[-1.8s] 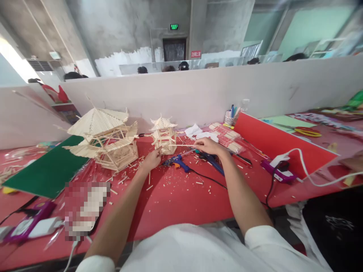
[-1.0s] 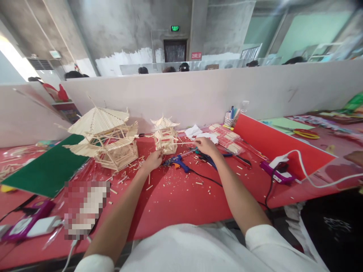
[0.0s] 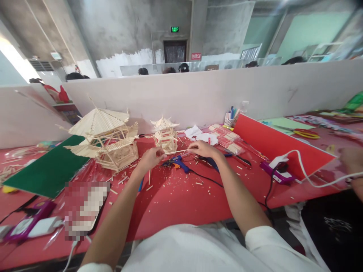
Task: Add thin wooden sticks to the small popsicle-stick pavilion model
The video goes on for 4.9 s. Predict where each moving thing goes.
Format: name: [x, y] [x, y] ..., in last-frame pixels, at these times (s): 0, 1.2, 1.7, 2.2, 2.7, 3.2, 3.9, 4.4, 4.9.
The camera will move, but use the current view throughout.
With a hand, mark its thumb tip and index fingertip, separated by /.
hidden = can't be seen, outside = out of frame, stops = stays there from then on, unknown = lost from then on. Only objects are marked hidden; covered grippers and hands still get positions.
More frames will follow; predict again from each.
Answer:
thin wooden stick: [177, 152] [184, 153] [179, 150] [175, 152] [175, 154] [177, 150] [168, 153] [167, 153] [167, 157]
left hand: [165, 156]/[164, 156] [178, 149]/[180, 150] [152, 161]/[152, 164] [158, 158]/[159, 157] [160, 155]/[161, 156] [149, 152]/[148, 155] [165, 164]/[167, 160] [168, 156]/[167, 161] [166, 155]/[164, 159]
right hand: [188, 151]/[188, 154] [188, 153]/[190, 156] [192, 149]/[194, 153] [189, 151]/[191, 155] [187, 153]/[189, 157] [190, 150]/[192, 154] [183, 153]/[185, 157] [180, 155]/[181, 155] [180, 157]/[181, 159]

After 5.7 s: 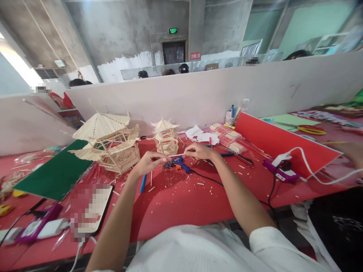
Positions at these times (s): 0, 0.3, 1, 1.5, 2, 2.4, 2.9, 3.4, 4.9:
thin wooden stick: [172, 156] [172, 154] [171, 154] [172, 154] [172, 153] [172, 153] [172, 152] [172, 146] [168, 148]
left hand: [168, 159]/[169, 161] [170, 164]/[170, 168] [160, 156]/[159, 159] [146, 155]/[146, 156] [141, 158]/[144, 156] [141, 156]/[143, 155] [140, 157]/[142, 155] [149, 154]/[148, 155] [152, 156]/[152, 158]
right hand: [183, 154]/[186, 159] [184, 152]/[186, 158] [185, 152]/[186, 158] [185, 152]/[186, 158] [184, 152]/[188, 158] [184, 153]/[188, 157] [184, 152]/[184, 153] [186, 145]/[185, 147] [178, 141]/[176, 142]

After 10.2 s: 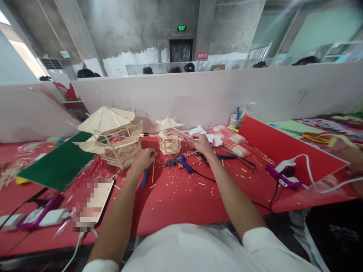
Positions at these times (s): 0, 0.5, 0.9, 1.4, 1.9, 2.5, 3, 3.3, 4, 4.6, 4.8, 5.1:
thin wooden stick: [185, 134] [198, 123] [178, 143] [160, 153] [160, 154] [161, 156] [174, 152] [176, 150] [174, 144] [175, 141] stops
left hand: [156, 155]/[155, 156] [155, 154]/[154, 157] [156, 153]/[156, 156] [170, 159]/[167, 158] [167, 157]/[169, 156] [152, 155]/[150, 158] [152, 157]/[150, 158] [159, 155]/[156, 157] [165, 149]/[164, 147] [165, 149]/[165, 144] stops
right hand: [187, 138]/[188, 142] [195, 135]/[195, 141] [179, 150]/[183, 155] [163, 155]/[170, 162] [164, 155]/[171, 161] [173, 160]/[173, 163] [188, 154]/[187, 156] [190, 148]/[188, 150] [186, 143]/[185, 143] stops

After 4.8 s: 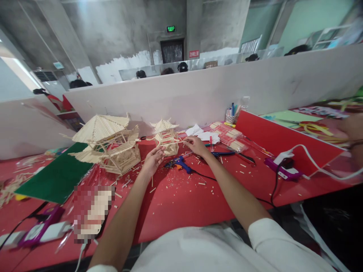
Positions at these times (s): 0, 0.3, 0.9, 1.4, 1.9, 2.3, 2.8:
thin wooden stick: [172, 143] [172, 143] [172, 143] [171, 143] [172, 148] [176, 153] [172, 146]
left hand: [163, 152]/[163, 147] [163, 152]/[162, 146] [163, 152]/[162, 146] [163, 152]/[162, 146] [167, 154]/[166, 151] [171, 159]/[171, 156] [165, 151]/[164, 148]
right hand: [183, 142]/[182, 143] [183, 142]/[182, 142] [183, 141]/[182, 141] [184, 139]/[183, 140] [184, 145]/[183, 146] [183, 150]/[182, 152] [184, 144]/[183, 144]

